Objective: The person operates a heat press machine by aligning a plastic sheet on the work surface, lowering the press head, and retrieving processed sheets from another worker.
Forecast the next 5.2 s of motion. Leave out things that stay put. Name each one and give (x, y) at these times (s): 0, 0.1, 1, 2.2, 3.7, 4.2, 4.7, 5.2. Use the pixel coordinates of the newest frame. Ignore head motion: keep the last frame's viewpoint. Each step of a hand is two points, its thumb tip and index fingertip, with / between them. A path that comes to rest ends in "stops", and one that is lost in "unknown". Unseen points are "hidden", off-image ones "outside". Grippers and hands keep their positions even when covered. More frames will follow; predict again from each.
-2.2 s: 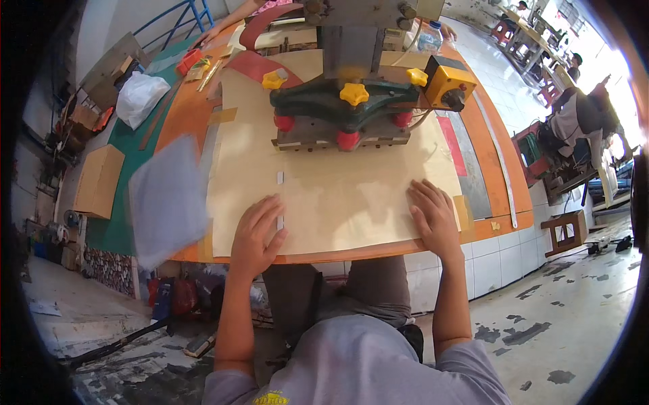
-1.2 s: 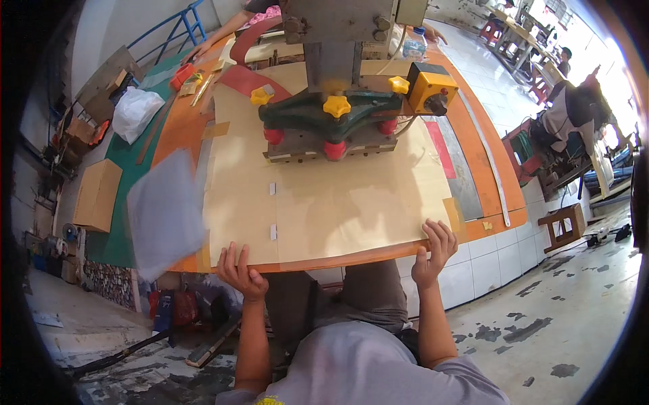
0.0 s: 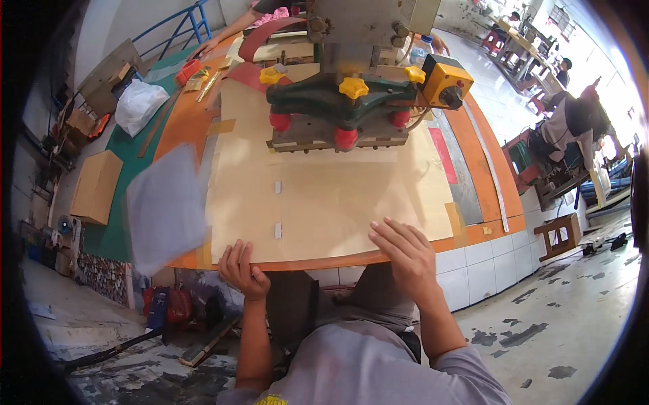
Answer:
long white strip: (491, 162) (491, 162) (491, 162) (487, 147) (496, 147) (502, 158) stops
clear plastic sheet: (343, 210) (362, 214) (443, 291) hidden hidden hidden hidden hidden
clear plastic sheet: hidden hidden hidden hidden (171, 199) (349, 255) (351, 226) (347, 215)
right hand: (388, 247)/(375, 230) (410, 251)/(398, 235) (447, 303)/(446, 295) (507, 201)/(508, 197) (513, 201)/(521, 199) (394, 273)/(385, 267) (431, 236)/(440, 219) (413, 233)/(412, 213)

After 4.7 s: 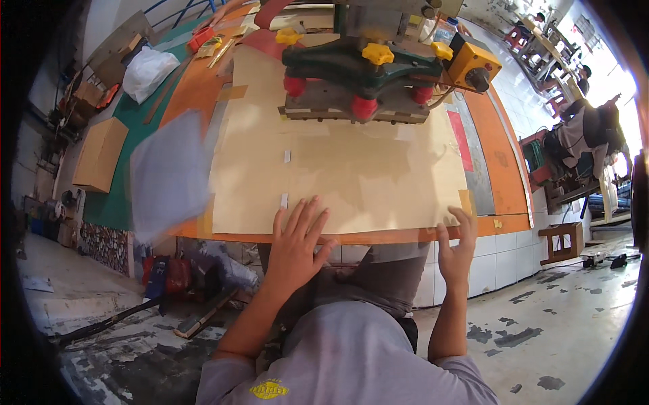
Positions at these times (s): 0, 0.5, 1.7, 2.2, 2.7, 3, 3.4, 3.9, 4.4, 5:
clear plastic sheet: (360, 202) (357, 191) stops
left hand: (332, 240)/(325, 208) (320, 229)/(314, 199) (299, 219)/(293, 193) (295, 215)/(294, 190) (275, 233)/(267, 206) (271, 241)/(262, 216) (270, 241)/(262, 216) (261, 241)/(254, 215) (290, 145)/(284, 127) (288, 139)/(291, 128)
right hand: (442, 222)/(453, 205) (424, 216)/(424, 195) (418, 217)/(421, 192) (418, 215)/(421, 190) (433, 225)/(430, 210) (435, 229)/(432, 212) (435, 229)/(432, 213) (439, 211)/(441, 202) (406, 142)/(413, 122) (406, 142)/(407, 126)

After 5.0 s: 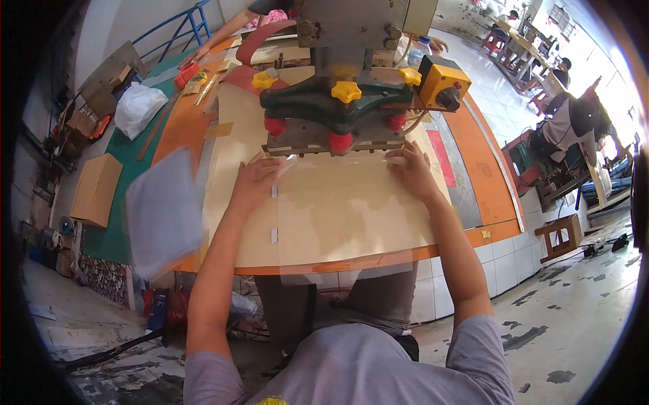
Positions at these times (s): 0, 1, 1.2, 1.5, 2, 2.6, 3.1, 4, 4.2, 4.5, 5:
left hand: (275, 173)/(277, 162) (280, 175)/(276, 166) (286, 175)/(285, 163) (283, 173)/(283, 167) (286, 181)/(283, 166) (325, 202)/(314, 169) (324, 188)/(313, 161) (308, 220)/(303, 191) (293, 243)/(291, 216) stops
right hand: (389, 166)/(390, 150) (392, 167)/(397, 148) (389, 166)/(394, 148) (392, 167)/(395, 148) (397, 170)/(396, 158) (357, 197)/(362, 166) (355, 186)/(361, 158) (375, 201)/(377, 176) (397, 216)/(398, 193) (401, 213)/(400, 197) (401, 212)/(399, 196)

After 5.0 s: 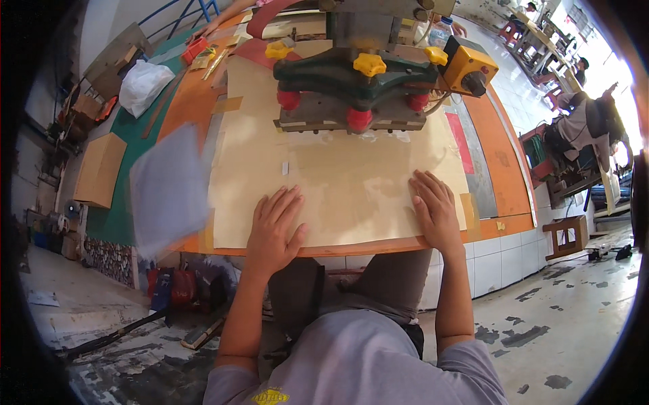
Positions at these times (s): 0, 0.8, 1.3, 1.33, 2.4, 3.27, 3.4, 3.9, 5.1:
clear plastic sheet: (354, 189) (354, 191) (353, 192) (353, 192) (354, 195) (354, 193) (383, 200) (500, 267) hidden
left hand: (302, 222)/(300, 196) (298, 222)/(297, 197) (273, 249)/(266, 225) (273, 249)/(266, 224) (287, 249)/(271, 228) (286, 251)/(273, 227) (286, 251)/(274, 227) (280, 251)/(269, 226) (170, 212)/(176, 211)
right hand: (416, 196)/(415, 179) (416, 199)/(414, 181) (430, 228)/(428, 215) (429, 228)/(428, 215) (405, 234)/(414, 218) (399, 231)/(386, 214) (422, 238)/(411, 221) (525, 283)/(523, 275) (421, 275)/(423, 274)

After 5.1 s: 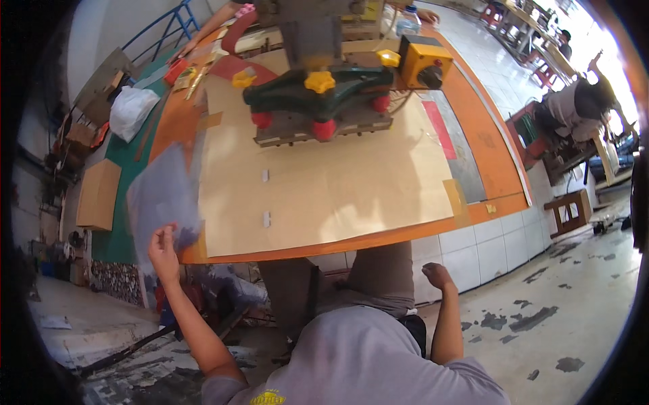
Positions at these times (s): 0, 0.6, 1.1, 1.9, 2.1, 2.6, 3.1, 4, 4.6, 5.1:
clear plastic sheet: (164, 200) (317, 250) (343, 214) (340, 197) stops
left hand: (167, 228)/(172, 226) (349, 304)/(345, 291) (337, 255)/(328, 222) (326, 232)/(317, 199) (323, 232)/(315, 197) (283, 221)/(279, 194) (284, 221)/(278, 192) (273, 234)/(264, 209) (258, 245)/(255, 227) (258, 245)/(255, 227)
right hand: (422, 267)/(424, 265) (369, 259)/(355, 259) (420, 230)/(421, 223) (415, 211)/(414, 192) (414, 209)/(413, 190) (401, 197)/(399, 174) (400, 197)/(398, 173) (407, 202)/(406, 186) (421, 206)/(414, 202) (421, 205)/(414, 201)

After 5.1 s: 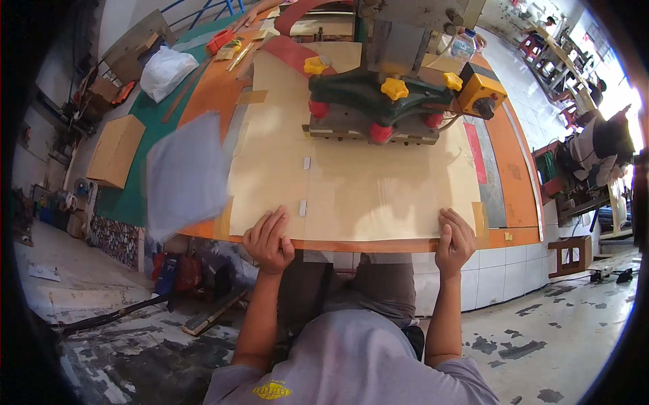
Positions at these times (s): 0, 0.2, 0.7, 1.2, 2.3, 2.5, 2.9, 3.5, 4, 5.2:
left hand: (286, 231)/(285, 212) (287, 231)/(286, 212) (278, 218)/(277, 206) (313, 147)/(308, 127) (310, 144)/(305, 139) (312, 154)/(309, 135) (350, 178)/(349, 148) (345, 206)/(343, 178) (329, 221)/(329, 194) (328, 215)/(327, 190)
right hand: (449, 222)/(443, 216) (449, 221)/(444, 216) (452, 215)/(448, 207) (423, 150)/(429, 135) (427, 151)/(432, 137) (429, 155)/(430, 144) (384, 174)/(388, 147) (382, 180)/(389, 150) (381, 169)/(387, 141) (422, 201)/(427, 177)

